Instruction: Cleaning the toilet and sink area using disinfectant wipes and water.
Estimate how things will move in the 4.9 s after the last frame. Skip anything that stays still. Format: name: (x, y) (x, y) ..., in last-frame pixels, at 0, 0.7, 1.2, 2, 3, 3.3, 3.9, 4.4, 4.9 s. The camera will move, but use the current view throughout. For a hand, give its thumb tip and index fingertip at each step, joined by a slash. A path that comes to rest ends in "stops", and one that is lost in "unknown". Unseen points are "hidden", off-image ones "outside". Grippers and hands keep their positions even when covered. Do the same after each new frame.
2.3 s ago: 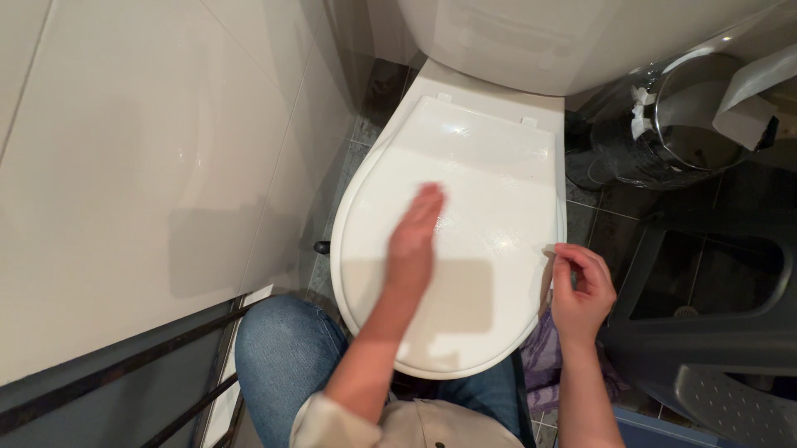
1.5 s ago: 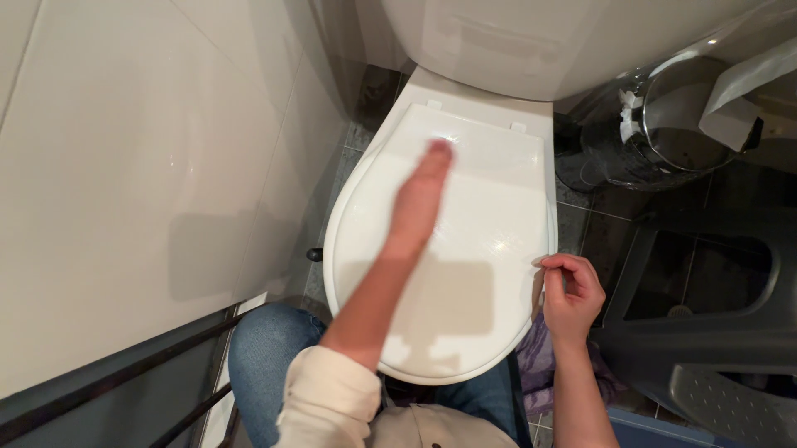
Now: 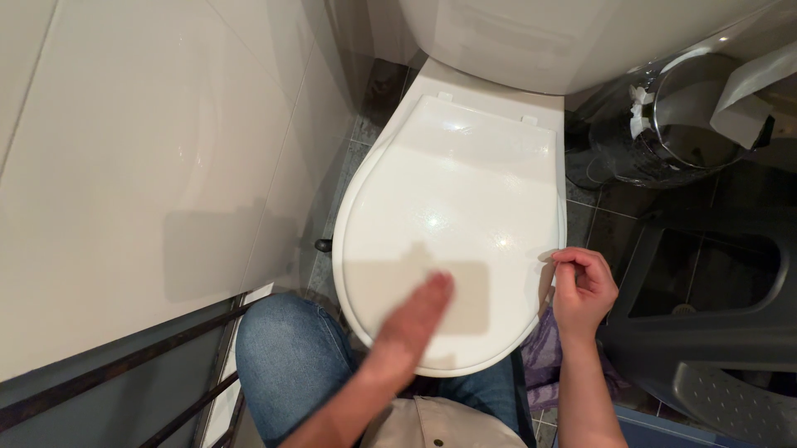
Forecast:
white wet wipe: hidden hidden (565, 250) (424, 85) (423, 238) (457, 289) hidden hidden hidden
left hand: (417, 311)/(438, 284) (419, 363)/(439, 339) (559, 270)/(567, 267) (408, 108)/(418, 80) (419, 250)/(415, 230) (441, 289)/(437, 289) unknown
right hand: (568, 262)/(558, 259) (568, 260)/(558, 257) (604, 263)/(596, 262) (560, 220)/(562, 208) (440, 237)/(446, 226) (479, 284)/(484, 269) unknown

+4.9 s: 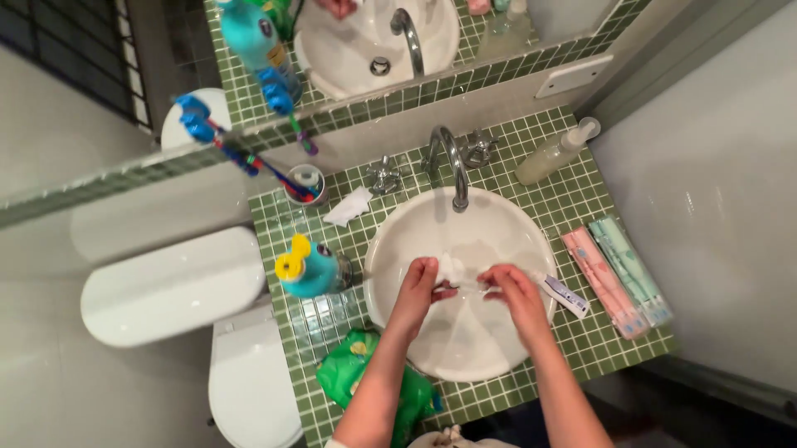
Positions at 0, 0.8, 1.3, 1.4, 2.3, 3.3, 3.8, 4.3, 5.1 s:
white wet wipe: (453, 274) (450, 221) (455, 223) (454, 223) (444, 251) (448, 243) (450, 250) (448, 238) (436, 229)
left hand: (431, 261)/(440, 269) (433, 211)/(438, 221) (439, 212)/(442, 223) (440, 213)/(442, 223) (439, 234)/(437, 231) (445, 235)/(430, 238) (444, 236)/(443, 237) (441, 224)/(446, 226) (428, 223)/(431, 227)
right hand: (498, 272)/(491, 272) (484, 154)/(472, 143) (487, 146)/(468, 143) (487, 146)/(468, 144) (443, 238)/(449, 237) (467, 247)/(466, 238) (453, 242)/(458, 236) (444, 241)/(450, 226) (449, 229)/(455, 219)

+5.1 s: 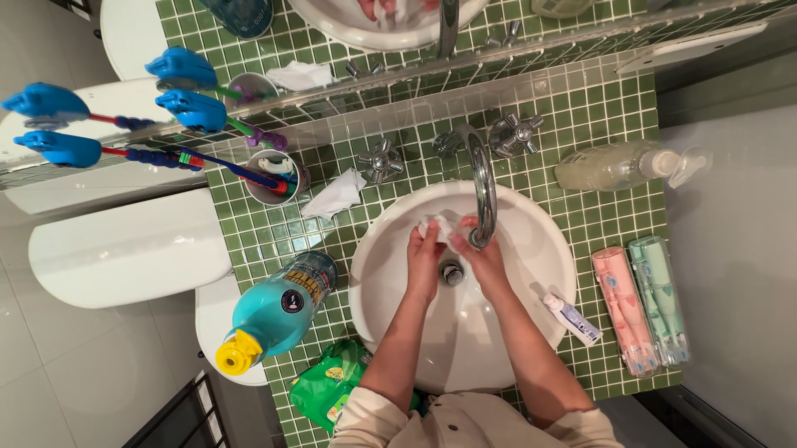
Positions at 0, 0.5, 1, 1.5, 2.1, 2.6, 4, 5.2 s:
left hand: (433, 222)/(436, 226) (448, 242)/(444, 222) (427, 234)/(428, 231) (440, 253)/(442, 238) (449, 233)/(450, 227) (442, 225)/(446, 222) (444, 228)/(443, 216) (444, 219)/(440, 219)
right hand: (458, 233)/(467, 219) (456, 241)/(458, 232) (484, 232)/(478, 224) (453, 248)/(461, 225) (466, 240)/(470, 225) (451, 241)/(459, 225) (459, 215)/(455, 224) (449, 231)/(459, 221)

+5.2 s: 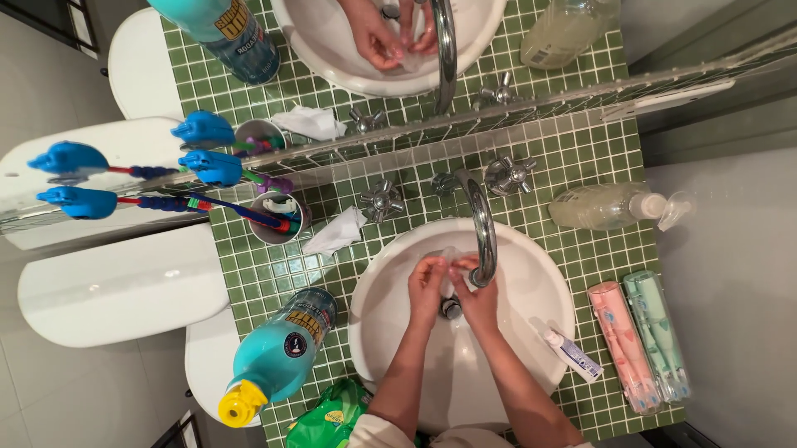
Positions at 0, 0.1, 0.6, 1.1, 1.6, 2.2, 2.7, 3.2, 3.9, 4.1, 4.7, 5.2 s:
white wet wipe: (451, 263) (455, 262) (456, 265) (453, 265) (450, 264) (454, 272) (460, 272) (458, 269) (458, 271) (466, 271) hidden hidden
left hand: (444, 256)/(440, 256) (442, 256)/(439, 254) (452, 265)/(449, 260) (444, 255)/(462, 270) (451, 265)/(443, 262) (445, 260)/(447, 252) (450, 262)/(450, 258) (435, 274)/(437, 268) (447, 252)/(455, 249) (458, 252)/(466, 249) (456, 269)/(464, 265) (425, 265)/(435, 252)
right hand: (449, 268)/(459, 258) (445, 268)/(455, 255) (467, 267)/(462, 259) (448, 261)/(453, 263) (456, 270)/(461, 255) (456, 265)/(457, 253) (470, 259)/(469, 262) (458, 245)/(451, 257) (453, 274)/(453, 258) (475, 275)/(482, 256) (467, 255)/(457, 264) (458, 244)/(448, 269)

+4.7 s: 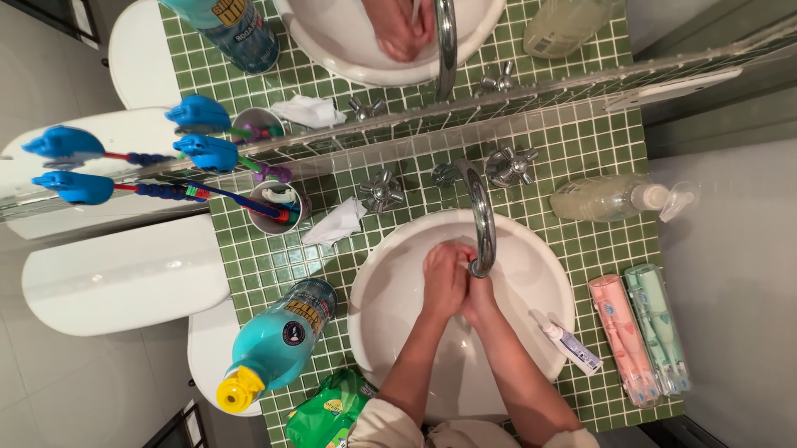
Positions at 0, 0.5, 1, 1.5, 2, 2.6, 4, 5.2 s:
white wet wipe: hidden hidden (456, 266) (455, 265) (454, 287) (460, 320) outside (214, 390)
left hand: (457, 259)/(466, 255) (426, 255)/(437, 243) (443, 251)/(460, 252) (444, 254)/(459, 256) (435, 262)/(447, 265) (454, 318)/(448, 305) outside (208, 385)/(204, 379)
right hand: (469, 246)/(459, 255) (460, 235)/(450, 259) (495, 224)/(506, 209) (493, 174)/(523, 162) (464, 266)/(451, 276) (462, 304)/(465, 301) outside (215, 390)/(219, 380)

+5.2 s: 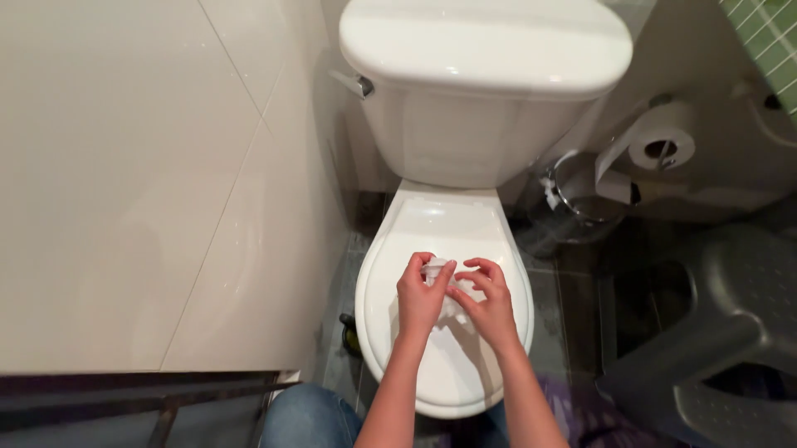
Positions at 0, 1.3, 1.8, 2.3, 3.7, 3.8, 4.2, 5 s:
white wet wipe: (446, 289) (449, 207) (450, 205) (470, 128) (350, 103) (355, 111) (356, 100) (428, 111)
left hand: (454, 266)/(438, 263) (430, 218)/(439, 203) (431, 179)/(430, 171) (392, 239)/(393, 234) (383, 245)/(387, 236) (380, 244)/(384, 236) (382, 243)/(385, 234) (387, 247)/(388, 239)
right hand: (448, 291)/(458, 276) (480, 166)/(493, 149) (476, 189)/(470, 194) (448, 136)/(441, 121) (380, 129)/(361, 111) (385, 133)/(363, 116) (387, 135)/(367, 117) (412, 131)/(385, 118)

